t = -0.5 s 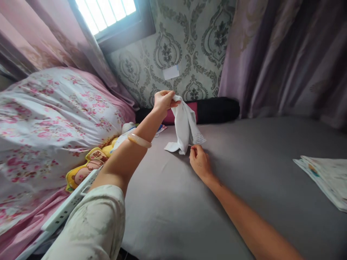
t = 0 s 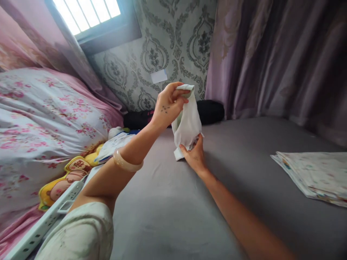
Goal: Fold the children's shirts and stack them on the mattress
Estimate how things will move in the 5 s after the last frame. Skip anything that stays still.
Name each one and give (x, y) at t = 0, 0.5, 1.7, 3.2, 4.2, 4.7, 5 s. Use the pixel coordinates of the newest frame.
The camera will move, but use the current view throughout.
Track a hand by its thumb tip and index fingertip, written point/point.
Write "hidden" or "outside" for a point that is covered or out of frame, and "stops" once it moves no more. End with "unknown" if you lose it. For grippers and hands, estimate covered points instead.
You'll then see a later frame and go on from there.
white baby shirt with bear print: (187, 124) (182, 138) (206, 154) (192, 132) (191, 137) (186, 180) (193, 183)
left hand: (185, 97)/(185, 85) (188, 109)/(183, 111) (180, 136)/(178, 140) (162, 111)/(160, 112) (160, 111)/(161, 115) (161, 128)/(162, 131) (174, 147)/(175, 148)

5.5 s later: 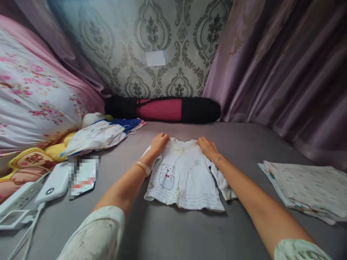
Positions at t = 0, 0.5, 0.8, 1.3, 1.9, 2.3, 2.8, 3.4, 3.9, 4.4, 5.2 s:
white baby shirt with bear print: (183, 172) (183, 170) (183, 169) (183, 167) (185, 165) (181, 165) (181, 164) (181, 165) (180, 165) (181, 165) (183, 165)
left hand: (169, 139)/(169, 140) (173, 137)/(171, 140) (173, 137)/(172, 139) (176, 139)/(175, 136) (196, 151)/(200, 147) (204, 156)/(201, 149) (204, 153)/(204, 148) (209, 152)/(209, 147) (216, 158)/(208, 146) (213, 157)/(209, 145) (138, 154)/(135, 152)
right hand: (197, 142)/(198, 143) (195, 137)/(195, 143) (194, 138)/(194, 140) (210, 141)/(209, 146) (230, 173)/(233, 173) (244, 158)/(244, 156) (248, 163)/(251, 165) (248, 158)/(245, 152) (255, 167)/(249, 161) (216, 149)/(212, 144) (197, 150)/(199, 144)

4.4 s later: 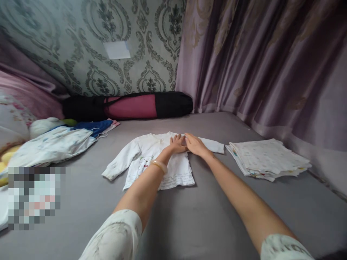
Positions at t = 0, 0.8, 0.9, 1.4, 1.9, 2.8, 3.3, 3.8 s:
left hand: (188, 146)/(185, 136) (111, 157)/(108, 156) (109, 162)/(106, 163) (114, 165)/(107, 167) (97, 146)/(98, 148) (96, 147)/(90, 150) (116, 183)/(115, 180) (127, 184)/(127, 180)
right hand: (189, 138)/(186, 134) (173, 143)/(175, 137) (173, 143)/(175, 137) (155, 139)/(154, 136) (133, 142)/(136, 137) (130, 143)/(136, 136) (189, 154)/(184, 154) (191, 183)/(187, 170)

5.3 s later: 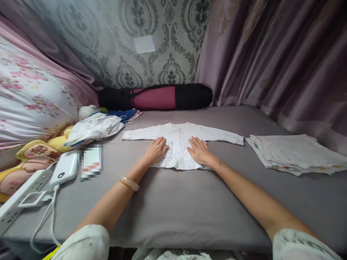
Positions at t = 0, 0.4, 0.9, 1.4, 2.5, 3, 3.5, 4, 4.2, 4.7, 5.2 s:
left hand: (168, 146)/(167, 140) (167, 149)/(165, 140) (171, 161)/(171, 150) (173, 169)/(183, 155) (180, 170)/(181, 170) (178, 164)/(183, 159) (180, 167)/(184, 159) (180, 167)/(184, 159) (179, 167)/(184, 160) (180, 164)/(171, 151) (172, 155)/(167, 151)
right hand: (187, 148)/(189, 140) (187, 151)/(188, 141) (190, 165)/(186, 154) (183, 169)/(180, 164) (182, 160)/(178, 162) (185, 158)/(181, 162) (181, 146)/(181, 138) (181, 128)/(185, 123) (181, 129)/(184, 124) (162, 131)/(165, 126) (162, 129)/(164, 125)

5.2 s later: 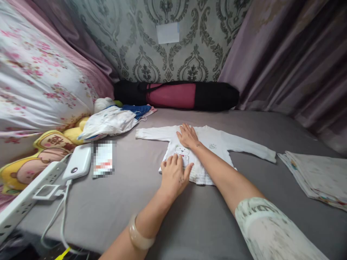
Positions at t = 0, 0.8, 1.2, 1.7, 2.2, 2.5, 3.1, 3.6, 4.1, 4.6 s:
left hand: (191, 165)/(184, 157) (166, 161)/(163, 164) (158, 155)/(157, 157) (178, 162)/(178, 156) (190, 175)/(189, 163) (189, 177)/(193, 166) (196, 183)/(201, 176) (201, 176)/(202, 175) (206, 168)/(204, 172) (218, 150)/(221, 145)
right hand: (178, 131)/(180, 126) (171, 147)/(177, 139) (160, 161)/(170, 150) (192, 165)/(196, 153) (192, 167)/(200, 154) (192, 178)/(198, 163) (216, 171)/(213, 161) (221, 159)/(219, 153) (240, 143)/(233, 142) (264, 150)/(260, 145)

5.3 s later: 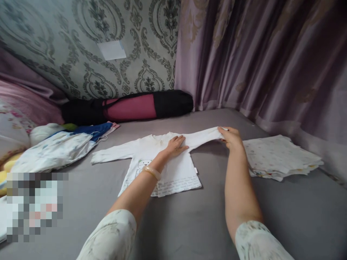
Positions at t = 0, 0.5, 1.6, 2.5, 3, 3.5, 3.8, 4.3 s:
left hand: (187, 148)/(185, 138) (189, 146)/(186, 137) (158, 138)/(157, 138) (155, 143)/(156, 139) (152, 146)/(155, 141) (150, 148)/(153, 144) (150, 145)/(151, 142) (145, 143)/(144, 140)
right hand: (218, 128)/(219, 128) (207, 121)/(209, 123) (184, 126)/(178, 128) (179, 142)/(178, 139) (179, 143)/(178, 137) (178, 143)/(179, 137) (168, 143)/(175, 136) (170, 141)/(178, 134)

